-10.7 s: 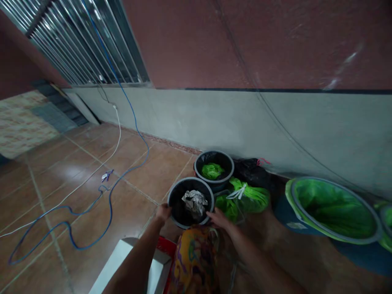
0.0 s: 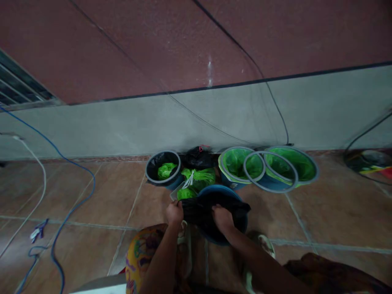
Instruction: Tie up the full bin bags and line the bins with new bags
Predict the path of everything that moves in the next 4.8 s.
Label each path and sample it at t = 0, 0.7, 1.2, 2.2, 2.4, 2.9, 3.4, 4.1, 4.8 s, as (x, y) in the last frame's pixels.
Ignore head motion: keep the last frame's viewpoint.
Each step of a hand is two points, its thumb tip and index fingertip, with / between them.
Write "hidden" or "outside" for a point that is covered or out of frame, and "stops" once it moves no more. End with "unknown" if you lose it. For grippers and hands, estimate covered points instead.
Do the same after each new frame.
black bin bag with red drawstring: (213, 212) (215, 212) (216, 211) (215, 216) (215, 216) (213, 217) (215, 218) (223, 221) (227, 212)
left hand: (180, 201)/(181, 204) (182, 203)/(183, 205) (206, 208)/(209, 207) (204, 206)/(205, 206) (204, 207)/(205, 207) (204, 205)/(207, 205) (204, 206)/(206, 205) (213, 210)/(214, 192) (231, 198)/(235, 200)
right hand: (215, 211)/(212, 213) (225, 204)/(223, 207) (224, 219)/(222, 218) (221, 202)/(218, 204) (220, 205)/(216, 205) (214, 208)/(211, 208) (213, 205)/(214, 208) (228, 193)/(230, 196) (228, 185)/(228, 189)

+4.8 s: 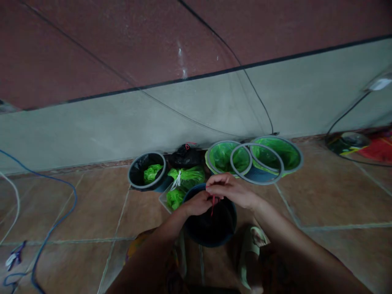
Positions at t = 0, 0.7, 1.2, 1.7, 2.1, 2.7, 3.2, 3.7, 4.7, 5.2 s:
left hand: (216, 200)/(221, 201) (205, 179)/(207, 186) (204, 178)/(206, 187) (209, 183)/(211, 191) (213, 210)/(219, 198) (218, 193)/(219, 207) (212, 186)/(217, 197) (213, 200)/(218, 202) (210, 192)/(208, 197) (198, 199)/(193, 205)
right hand: (208, 189)/(208, 194) (221, 185)/(219, 177) (230, 197)/(230, 202) unknown

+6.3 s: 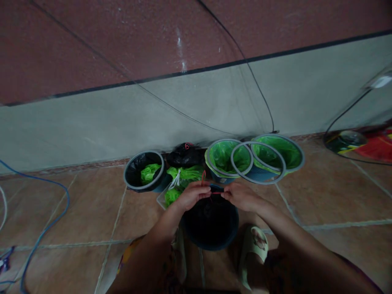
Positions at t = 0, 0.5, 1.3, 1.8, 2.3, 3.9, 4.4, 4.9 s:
black bin bag with red drawstring: (211, 216) (211, 218) (210, 219) (211, 217) (211, 219) (211, 219) (212, 225) (200, 226)
left hand: (212, 190)/(210, 187) (209, 192)/(211, 190) (217, 196)/(217, 205) (213, 191)/(213, 192) (209, 199)/(215, 197) (202, 201)/(204, 199) (209, 220)/(208, 218) (200, 187)/(198, 194)
right hand: (223, 194)/(227, 202) (213, 197)/(214, 202) (217, 200)/(215, 200) (220, 195)/(223, 202) (223, 191)/(217, 191) (224, 197)/(219, 195) (216, 217)/(210, 211) (196, 186)/(197, 186)

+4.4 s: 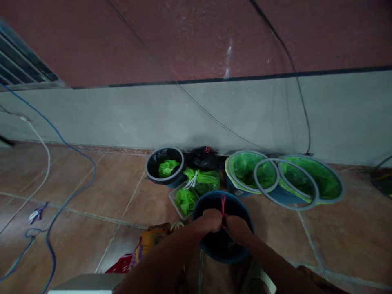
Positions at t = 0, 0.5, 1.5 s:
black bin bag with red drawstring: (223, 234) (218, 231) (198, 167)
left hand: (220, 228)/(220, 226) (223, 192)/(220, 199) (164, 160)/(165, 158)
right hand: (228, 227)/(222, 219) (220, 190)/(219, 190) (204, 175)/(211, 159)

